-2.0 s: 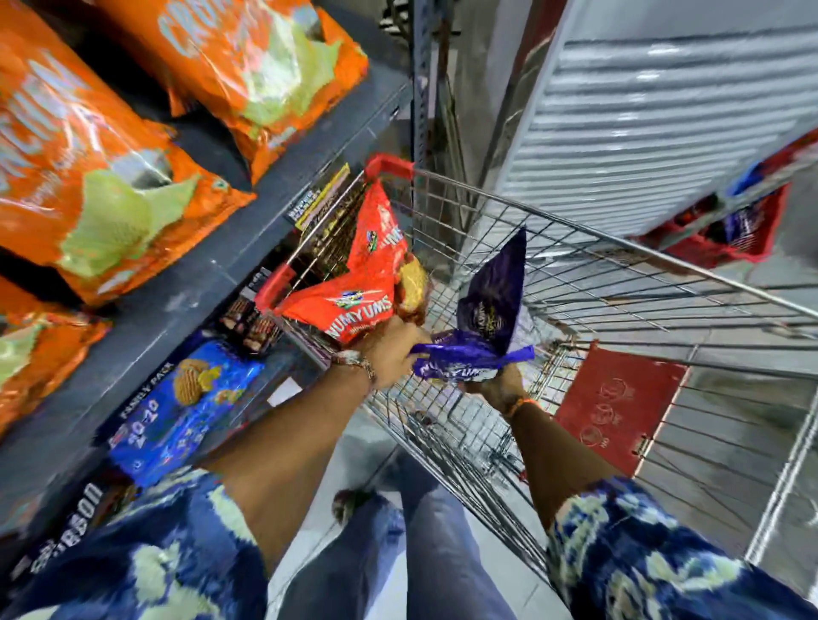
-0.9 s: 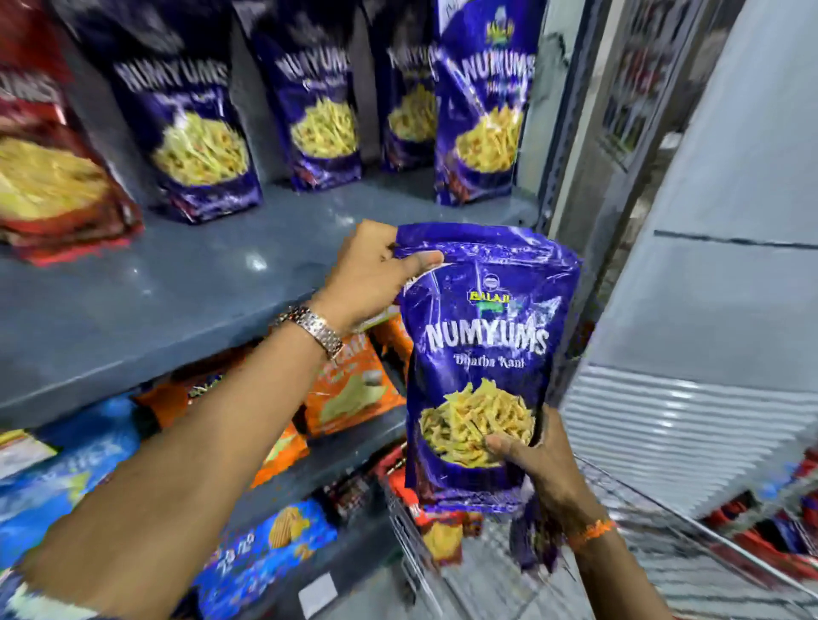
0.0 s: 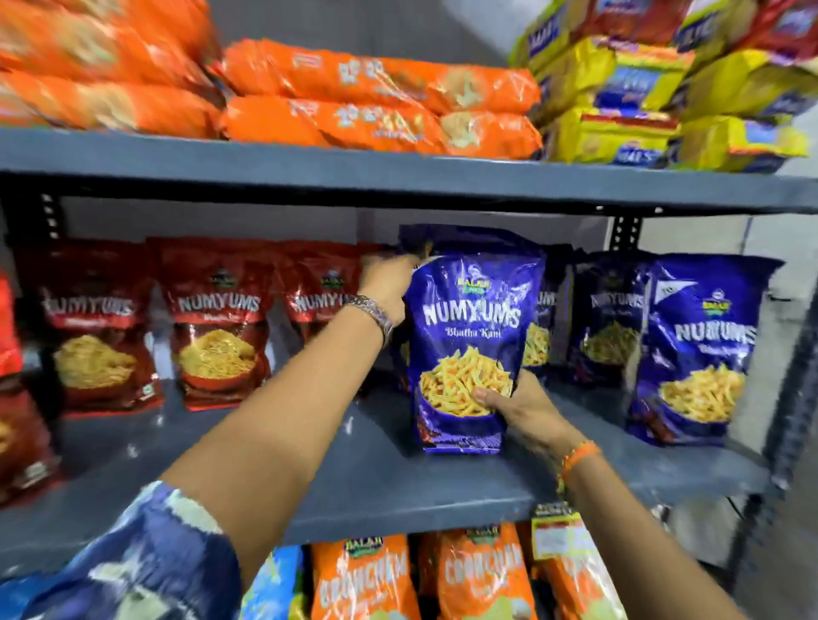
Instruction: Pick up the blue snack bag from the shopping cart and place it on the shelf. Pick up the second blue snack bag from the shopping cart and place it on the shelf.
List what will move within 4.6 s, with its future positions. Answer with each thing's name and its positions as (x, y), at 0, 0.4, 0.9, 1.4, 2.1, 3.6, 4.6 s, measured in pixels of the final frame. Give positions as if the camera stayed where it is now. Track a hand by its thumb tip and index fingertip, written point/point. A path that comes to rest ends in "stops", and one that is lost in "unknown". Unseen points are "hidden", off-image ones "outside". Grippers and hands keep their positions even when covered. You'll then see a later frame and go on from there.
blue Numyums snack bag: (468, 350) (454, 342) (450, 342) (461, 339) stops
left hand: (420, 262)/(417, 263) (425, 265)/(411, 272) (415, 261)/(399, 268) (407, 270)/(381, 264) outside outside (636, 596)/(628, 616)
right hand: (471, 396)/(468, 376) (456, 386)/(454, 365) (453, 382)/(452, 360) (561, 409)/(572, 374) outside outside outside

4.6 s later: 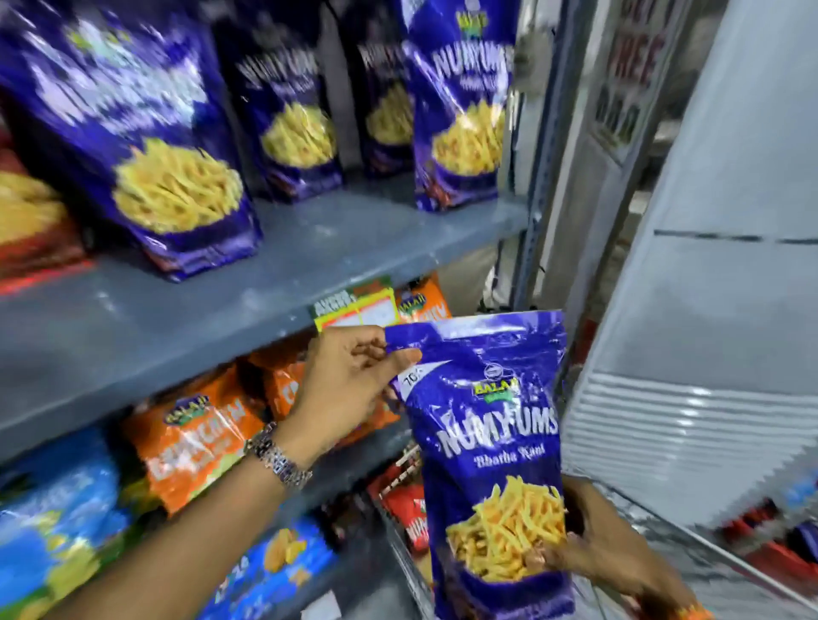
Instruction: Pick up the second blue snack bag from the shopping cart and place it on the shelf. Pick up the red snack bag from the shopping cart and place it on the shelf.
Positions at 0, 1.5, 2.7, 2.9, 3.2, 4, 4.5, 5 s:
blue Numyums snack bag: (493, 463) (309, 119) hidden hidden hidden hidden hidden (309, 129)
red Numyums snack bag: (409, 518) (409, 518) (409, 518) (438, 513) (434, 518) (468, 522) (463, 476) (302, 470)
left hand: (409, 348)/(398, 367) outside unknown
right hand: (526, 564)/(509, 485) (349, 191)/(350, 157) unknown

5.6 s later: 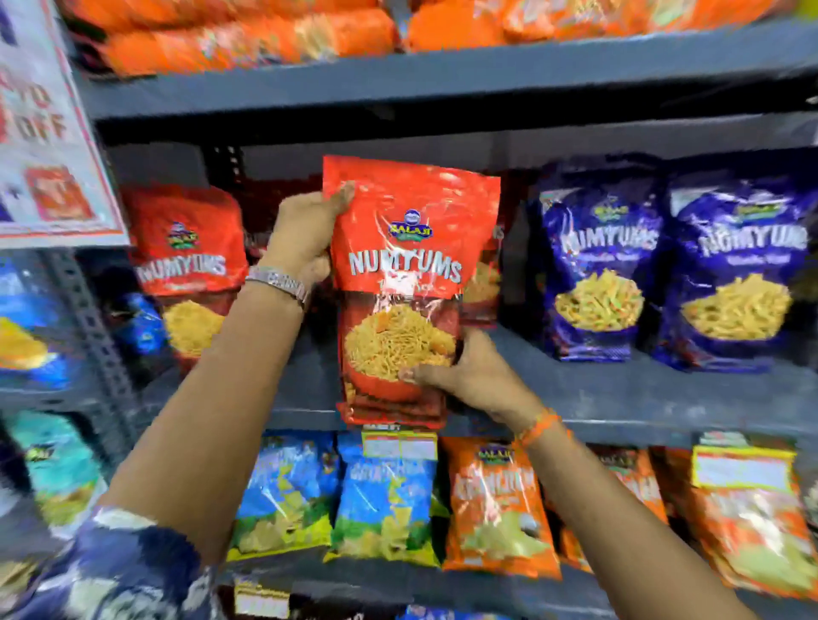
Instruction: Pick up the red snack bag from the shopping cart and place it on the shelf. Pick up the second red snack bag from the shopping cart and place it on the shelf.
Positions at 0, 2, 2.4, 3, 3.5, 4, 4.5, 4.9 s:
red Numyums snack bag: (403, 291) (346, 264) stops
red Numyums snack bag: outside outside outside outside outside outside outside (728, 569)
left hand: (351, 194)/(354, 204) (602, 392)/(601, 354) outside outside outside outside (813, 574)/(786, 573) (686, 404)/(670, 410)
right hand: (399, 371)/(407, 344) outside outside outside outside outside outside outside/(727, 609)

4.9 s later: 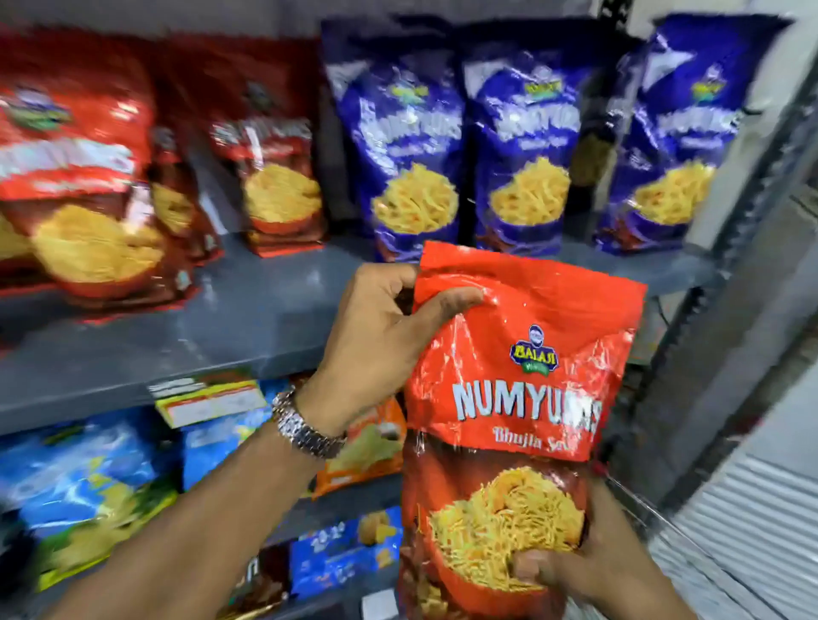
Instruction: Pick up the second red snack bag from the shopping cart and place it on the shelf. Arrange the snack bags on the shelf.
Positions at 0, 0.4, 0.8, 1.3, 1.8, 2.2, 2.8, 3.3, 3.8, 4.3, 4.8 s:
red Numyums snack bag: (83, 179) (83, 179) (83, 179) (83, 179) (90, 205) (72, 217) (59, 223) (47, 227) stops
red Numyums snack bag: (511, 435) (299, 207) (254, 161) (254, 173) (257, 177) (258, 183) (253, 185) (242, 184) stops
left hand: (473, 293)/(466, 302) (196, 39)/(192, 50) (146, 21)/(116, 4) (69, 158)/outside (116, 264)/(22, 240) (98, 294)/outside (83, 305)/outside (74, 280)/(16, 281) (421, 260)/(383, 197) (425, 218)/(353, 208) (413, 238)/(383, 216)
right hand: (515, 591)/(514, 464) (305, 339)/(313, 285) (258, 244)/(272, 211) (255, 243)/(273, 216) (261, 260)/(275, 217) (272, 269)/(277, 224) (269, 273)/(279, 227) (315, 276)/(333, 219) (546, 209)/(587, 183) (520, 222)/(544, 183) (530, 215)/(537, 184)

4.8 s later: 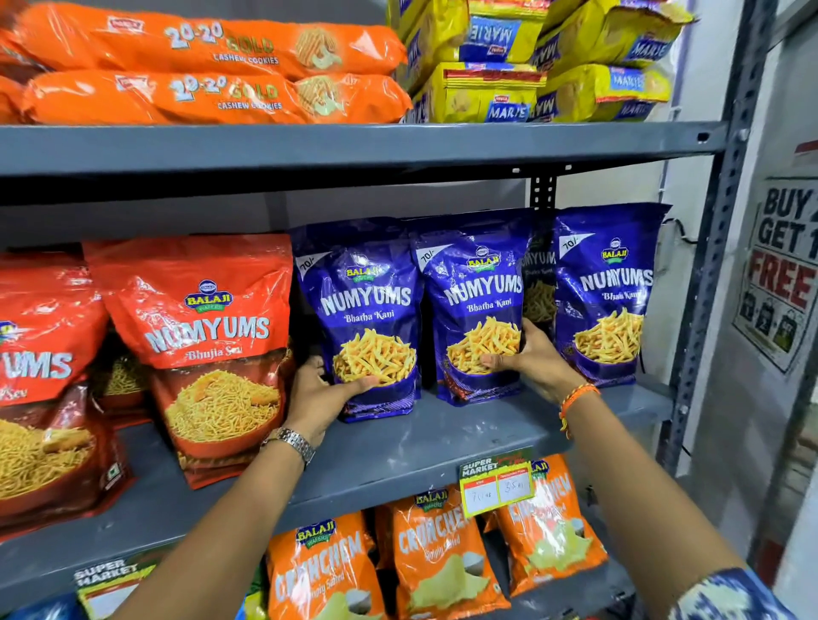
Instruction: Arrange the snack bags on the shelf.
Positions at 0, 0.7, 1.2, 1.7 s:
blue Numyums snack bag: (479, 313) (502, 320) stops
left hand: (376, 387)/(349, 366) (386, 401)/(343, 388) (393, 405)/(343, 393) (398, 429)/(338, 378)
right hand: (479, 365)/(491, 330) (509, 380)/(516, 337) (508, 375)/(517, 336) (518, 369)/(539, 329)

